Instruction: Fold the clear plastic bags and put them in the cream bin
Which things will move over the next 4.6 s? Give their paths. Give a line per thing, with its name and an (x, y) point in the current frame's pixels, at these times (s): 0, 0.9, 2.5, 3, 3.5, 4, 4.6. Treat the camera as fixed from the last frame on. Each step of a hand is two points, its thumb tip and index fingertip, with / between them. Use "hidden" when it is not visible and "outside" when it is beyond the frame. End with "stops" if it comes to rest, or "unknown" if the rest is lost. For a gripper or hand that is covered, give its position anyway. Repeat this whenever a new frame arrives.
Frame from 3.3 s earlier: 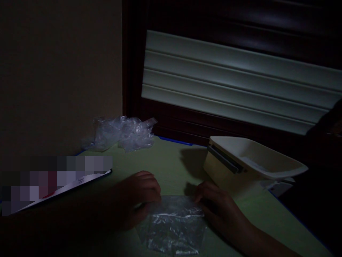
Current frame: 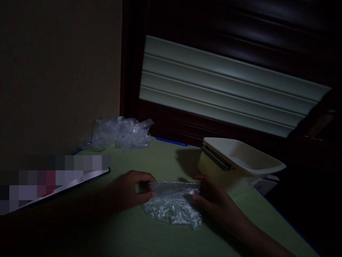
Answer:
clear plastic bag: (174, 202) (175, 208) (186, 205) (173, 205) (170, 195) (162, 201) (164, 207)
left hand: (152, 194)/(153, 190) (152, 198)/(153, 204) unknown
right hand: (190, 195)/(190, 181) (204, 206)/(192, 205) (143, 255)/(155, 198) (193, 253)/(186, 208) (198, 232)/(188, 202) (179, 217)/(164, 210) (176, 218)/(168, 223)

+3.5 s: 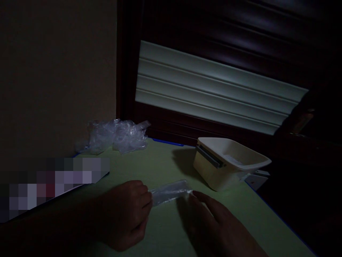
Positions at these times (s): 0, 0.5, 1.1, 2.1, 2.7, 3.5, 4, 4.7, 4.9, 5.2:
clear plastic bag: (168, 193) (161, 199) (163, 204) (164, 190) (164, 193) (166, 191) (165, 192) (165, 198) (167, 196) (168, 195)
right hand: (194, 225)/(185, 199) (177, 213)/(163, 207) (174, 213)/(167, 219) (170, 200)/(170, 206) (170, 205)/(169, 196) (174, 208)/(164, 204) (175, 213)/(166, 201) (170, 215)/(166, 202) (172, 210)/(166, 208) (172, 204)/(167, 209)

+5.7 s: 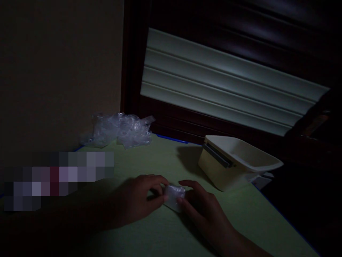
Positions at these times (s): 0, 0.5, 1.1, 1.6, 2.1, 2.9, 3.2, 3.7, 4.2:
clear plastic bag: (174, 197) (169, 207) (169, 210) (169, 213) (172, 208) (173, 205) (173, 209) (175, 209) (174, 212)
left hand: (164, 197)/(168, 191) (163, 197)/(168, 199) (167, 215)/(161, 203) (165, 213)/(164, 204) (166, 201)/(161, 207) (169, 206)/(165, 210) (171, 209)/(173, 205) (173, 204)/(174, 201) (172, 202)/(171, 204)
right hand: (179, 201)/(176, 188) (176, 202)/(173, 202) (175, 204)/(176, 206) (175, 210)/(168, 200) (178, 197)/(177, 202) (184, 197)/(179, 199) (181, 198)/(175, 201) (180, 197)/(171, 201) (180, 197)/(172, 203)

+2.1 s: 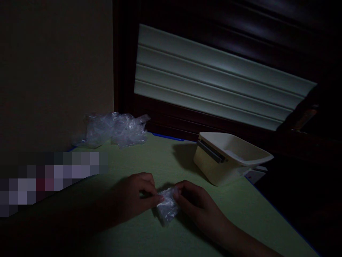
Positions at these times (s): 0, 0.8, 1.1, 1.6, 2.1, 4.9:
clear plastic bag: (168, 205) (169, 202) (169, 205) (170, 205) (170, 208) (228, 151)
left hand: (161, 198)/(156, 205) (164, 203)/(160, 207) (165, 206)/(167, 202) (167, 200)/(169, 198) (166, 198)/(166, 200) (147, 188)/(156, 183)
right hand: (172, 194)/(171, 199) (177, 193)/(172, 195) (174, 194)/(169, 198) (174, 194)/(165, 197) (174, 194)/(167, 200) (218, 132)/(218, 128)

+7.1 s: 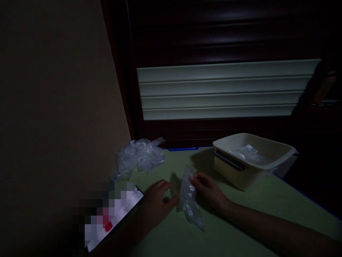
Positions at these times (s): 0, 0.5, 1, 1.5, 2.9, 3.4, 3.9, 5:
clear plastic bag: (189, 196) (176, 184) (183, 185) (184, 184) (185, 198) (187, 194) (186, 195) (191, 200)
left hand: (177, 194)/(177, 190) (168, 173)/(169, 181) (182, 190)/(179, 190) (167, 186)/(168, 183) (170, 184)/(171, 181) (180, 188)/(177, 184) (171, 181)/(167, 180) (173, 176)/(175, 186)
right hand: (190, 180)/(194, 186) (198, 172)/(197, 176) (188, 199)/(188, 180) (200, 173)/(202, 177) (196, 177)/(196, 177) (195, 176)/(196, 180) (201, 171)/(200, 174) (195, 180)/(200, 188)

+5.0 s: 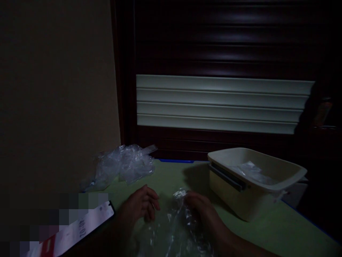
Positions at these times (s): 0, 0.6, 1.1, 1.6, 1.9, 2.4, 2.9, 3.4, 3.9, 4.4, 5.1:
clear plastic bag: (174, 227) (165, 219) (168, 218) (170, 216) (166, 213) (174, 218) (172, 216) stops
left hand: (155, 190)/(158, 204) (153, 186)/(152, 197) (148, 185)/(142, 185) (162, 227)/(165, 208) (158, 225)/(164, 204) (163, 227)/(164, 203) (167, 233)/(163, 204) (168, 233)/(163, 203) (169, 234)/(163, 204) (162, 220)/(163, 204) (159, 220)/(161, 201)
right hand: (182, 198)/(188, 211) (174, 205)/(180, 186) (190, 186)/(191, 187) (200, 185)/(200, 179) (184, 226)/(172, 206) (189, 228)/(187, 200) (187, 196)/(180, 178) (185, 207)/(184, 188) (194, 209)/(188, 201) (202, 235)/(194, 237) (196, 223)/(188, 207)

